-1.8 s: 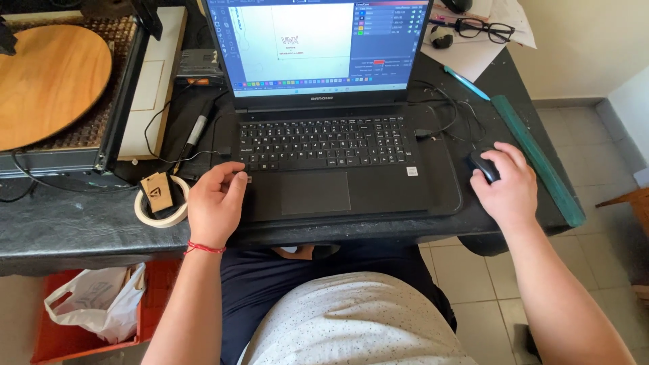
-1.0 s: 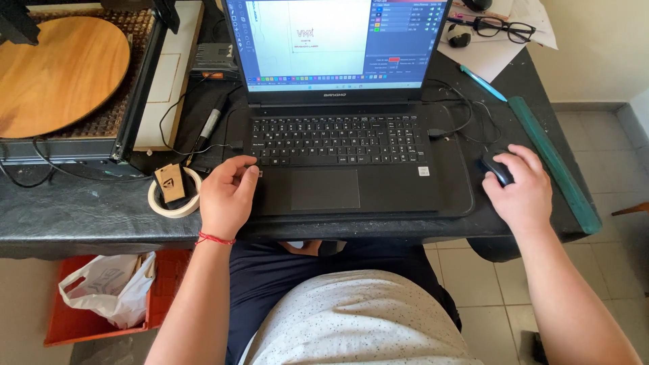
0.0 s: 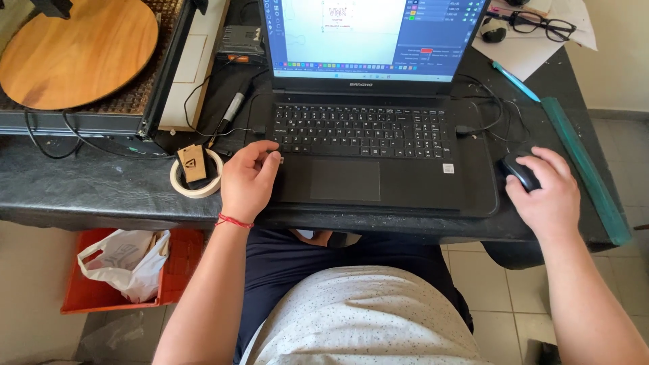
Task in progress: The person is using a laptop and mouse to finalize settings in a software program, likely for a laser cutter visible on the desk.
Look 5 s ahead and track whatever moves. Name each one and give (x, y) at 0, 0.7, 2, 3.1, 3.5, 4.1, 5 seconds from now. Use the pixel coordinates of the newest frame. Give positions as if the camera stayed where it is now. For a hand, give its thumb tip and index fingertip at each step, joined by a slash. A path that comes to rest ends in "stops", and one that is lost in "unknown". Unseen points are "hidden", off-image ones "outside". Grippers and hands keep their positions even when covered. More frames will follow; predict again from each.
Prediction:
left hand: (275, 154)/(277, 147) (274, 154)/(277, 148) (273, 156)/(275, 148) (273, 155)/(276, 149) (275, 155)/(277, 149) (415, 190)/(417, 156) (441, 181)/(431, 152)

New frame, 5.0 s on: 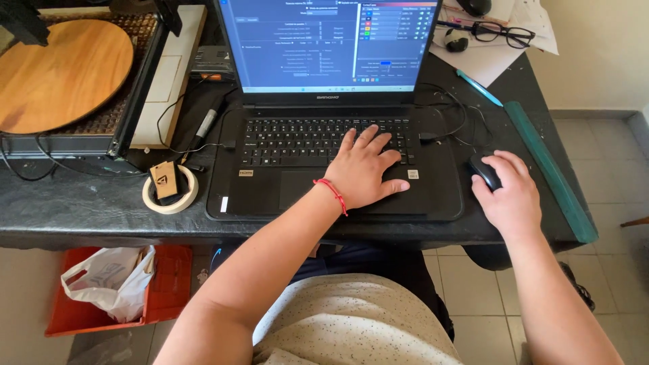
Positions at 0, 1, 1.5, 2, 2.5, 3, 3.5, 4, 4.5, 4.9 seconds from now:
left hand: (406, 185)/(397, 157) (405, 187)/(398, 156) (406, 183)/(399, 149) (406, 184)/(399, 150) (406, 183)/(396, 150) (419, 156)/(407, 126) (395, 156)/(371, 115) (398, 165)/(383, 132) (404, 179)/(396, 146) (407, 180)/(400, 149)

